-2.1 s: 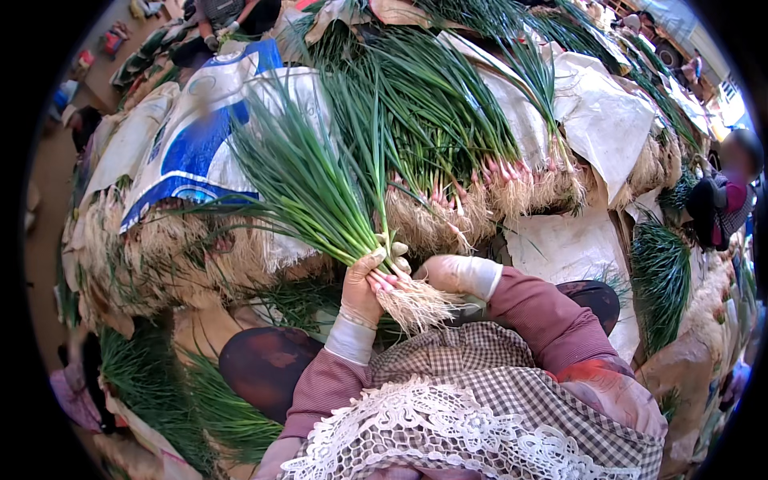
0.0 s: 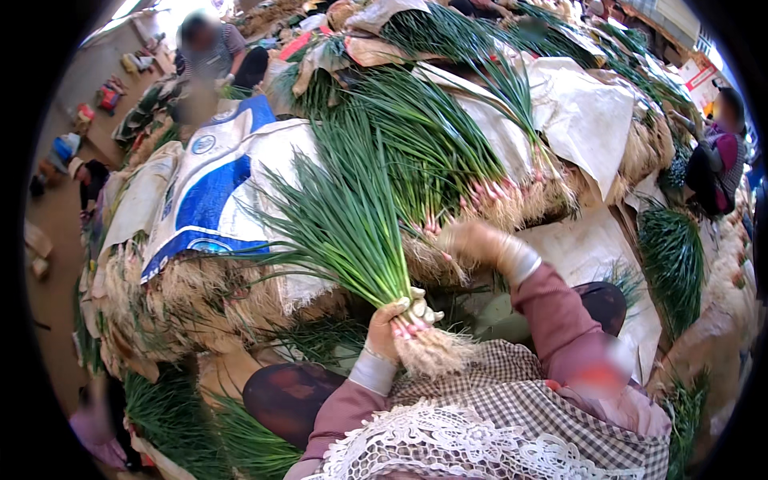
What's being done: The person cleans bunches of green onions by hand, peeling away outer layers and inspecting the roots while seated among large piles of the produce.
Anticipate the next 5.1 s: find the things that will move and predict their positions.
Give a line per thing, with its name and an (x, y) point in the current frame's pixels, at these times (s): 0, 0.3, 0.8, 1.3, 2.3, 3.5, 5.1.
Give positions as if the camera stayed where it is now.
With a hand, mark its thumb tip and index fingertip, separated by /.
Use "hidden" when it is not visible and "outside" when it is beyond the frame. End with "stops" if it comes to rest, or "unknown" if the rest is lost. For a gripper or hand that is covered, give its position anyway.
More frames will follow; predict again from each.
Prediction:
large bunch of green onions: (362, 250) (340, 240) (350, 242) (356, 252) (358, 243) (353, 241) (365, 239)
left hand: (398, 304)/(418, 293) (373, 285)/(386, 278) (381, 290)/(397, 276) (405, 286)/(417, 281) (391, 292)/(402, 283) (390, 279)/(407, 265) (400, 286)/(413, 279)
right hand: (449, 248)/(444, 243) (466, 187)/(470, 185) (462, 198)/(472, 199) (441, 303)/(439, 292) (416, 308)/(418, 309) (467, 199)/(471, 196) (403, 261)/(402, 270)

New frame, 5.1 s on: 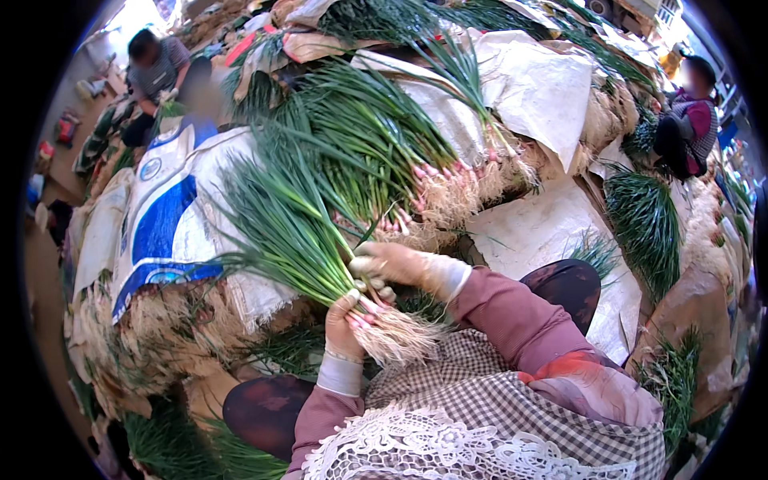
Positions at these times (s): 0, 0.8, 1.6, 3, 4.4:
large bunch of green onions: (310, 250) (296, 246) (293, 247) (313, 259) (296, 261)
left hand: (353, 293)/(366, 284) (342, 281)/(358, 270) (344, 285)/(355, 280) (354, 289)/(371, 282) (332, 291)/(340, 278)
right hand: (354, 265)/(355, 275) (413, 180)/(425, 179) (385, 251)/(391, 242) (365, 259)/(368, 269) (450, 208)/(451, 203)

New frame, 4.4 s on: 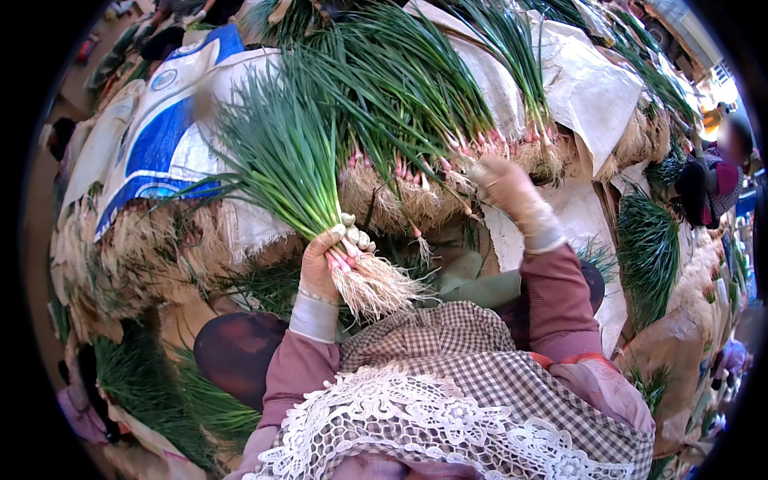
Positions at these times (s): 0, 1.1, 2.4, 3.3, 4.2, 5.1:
large bunch of green onions: (306, 192) (327, 203) (323, 196) (305, 205) (317, 191) (312, 192)
left hand: (338, 231)/(349, 220) (382, 243)/(398, 235) (369, 243)/(385, 235) (345, 248)/(359, 233) (364, 243)/(377, 237) (360, 237)/(370, 227)
right hand: (478, 174)/(479, 170) (400, 240)/(385, 247) (395, 240)/(402, 240) (427, 232)/(432, 228) (407, 228)/(412, 223) (448, 164)/(442, 175)

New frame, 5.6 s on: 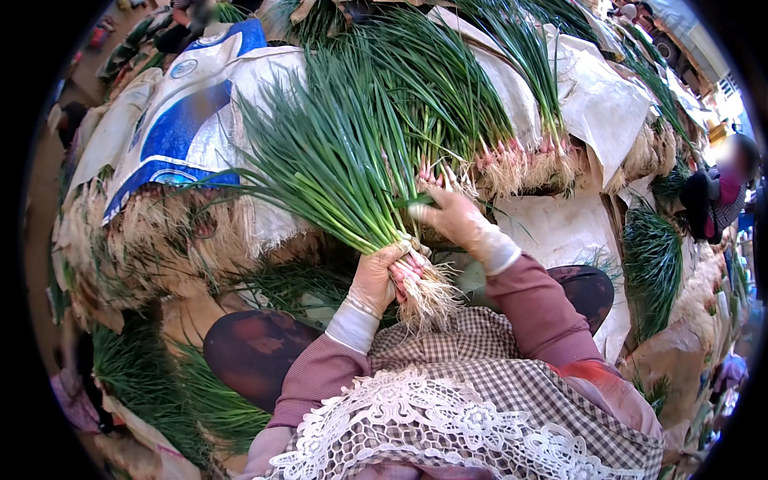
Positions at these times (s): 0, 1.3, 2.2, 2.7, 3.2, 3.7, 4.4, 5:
large bunch of green onions: (354, 204) (342, 206) (355, 206) (355, 212) (364, 201) (363, 218) (368, 208) (375, 204)
small bunch of green onions: hidden (400, 150) (445, 151) (410, 180) (483, 163) (437, 195) (691, 258) (557, 309)
left hand: (401, 245)/(412, 242) (382, 241)/(400, 236) (405, 248)/(419, 234) (404, 254)/(418, 238) (408, 244)/(419, 231) (403, 255)/(414, 254) (378, 237)/(385, 235) (371, 238)/(377, 228)
right hand: (416, 208)/(423, 206) (411, 196)/(428, 205) (441, 196)/(433, 188) (419, 223)/(411, 212) (454, 206)/(453, 205) (436, 237)/(430, 236) (645, 247)/(635, 239) (518, 326)/(517, 331)

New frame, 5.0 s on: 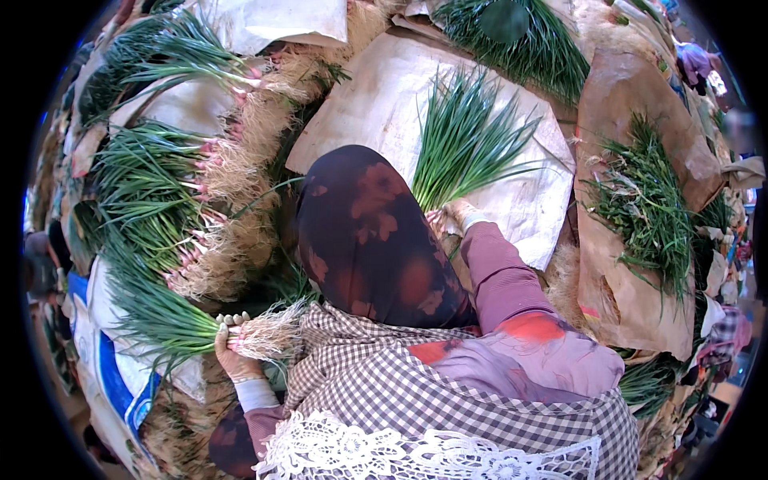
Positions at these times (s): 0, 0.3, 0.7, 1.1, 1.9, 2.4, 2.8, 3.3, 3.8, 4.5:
large bunch of green onions: (186, 326) (153, 340) (137, 329) (142, 340) outside outside (313, 461) (322, 457) outside outside
left hand: (222, 331)/(220, 318) (200, 331)/(198, 317) (177, 303)/(176, 281) (180, 311)/(178, 291) outside (307, 455)/(305, 449) (324, 418)/(334, 416) (338, 411)/(337, 405) outside (217, 334)/(223, 322)
right hand: (442, 209)/(448, 212) (379, 109)/(383, 100) (213, 334)/(177, 276) (198, 326)/(183, 284) (261, 295)/(266, 297) (289, 274)/(287, 277) (296, 275)/(298, 274) (306, 274)/(309, 272) (279, 273)/(285, 257) (198, 191)/(207, 181)

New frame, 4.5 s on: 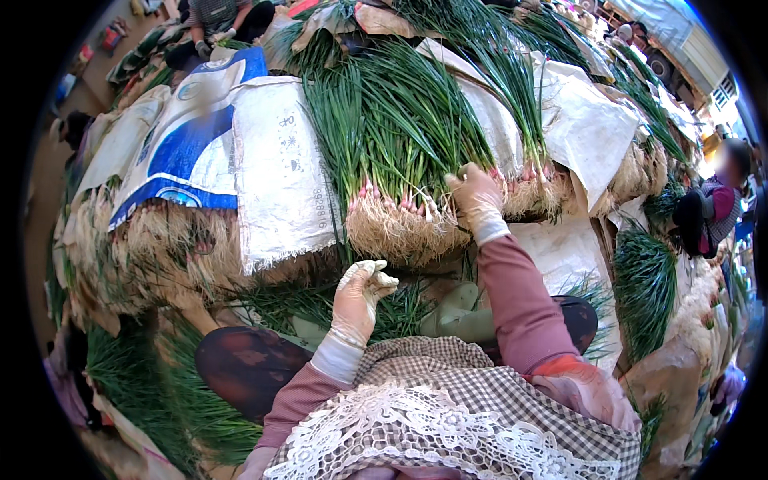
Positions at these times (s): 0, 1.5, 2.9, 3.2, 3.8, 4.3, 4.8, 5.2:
thin bunch of green onions: hidden (335, 200) (364, 203) (371, 196) (366, 201) (319, 210) (340, 213) (355, 211)
left hand: (366, 265)/(379, 265) (357, 229)/(379, 230) (394, 244)/(406, 254) (402, 250)/(410, 253) (392, 250)/(409, 248) (365, 234)/(375, 230) (389, 251)/(400, 255) (399, 256)/(403, 260)
right hand: (451, 177)/(457, 179) (459, 170)/(463, 179) (420, 272)/(425, 264) (371, 227)/(391, 223) (356, 234)/(359, 235) (444, 194)/(450, 199) (397, 268)/(398, 265) (393, 232)/(408, 230)

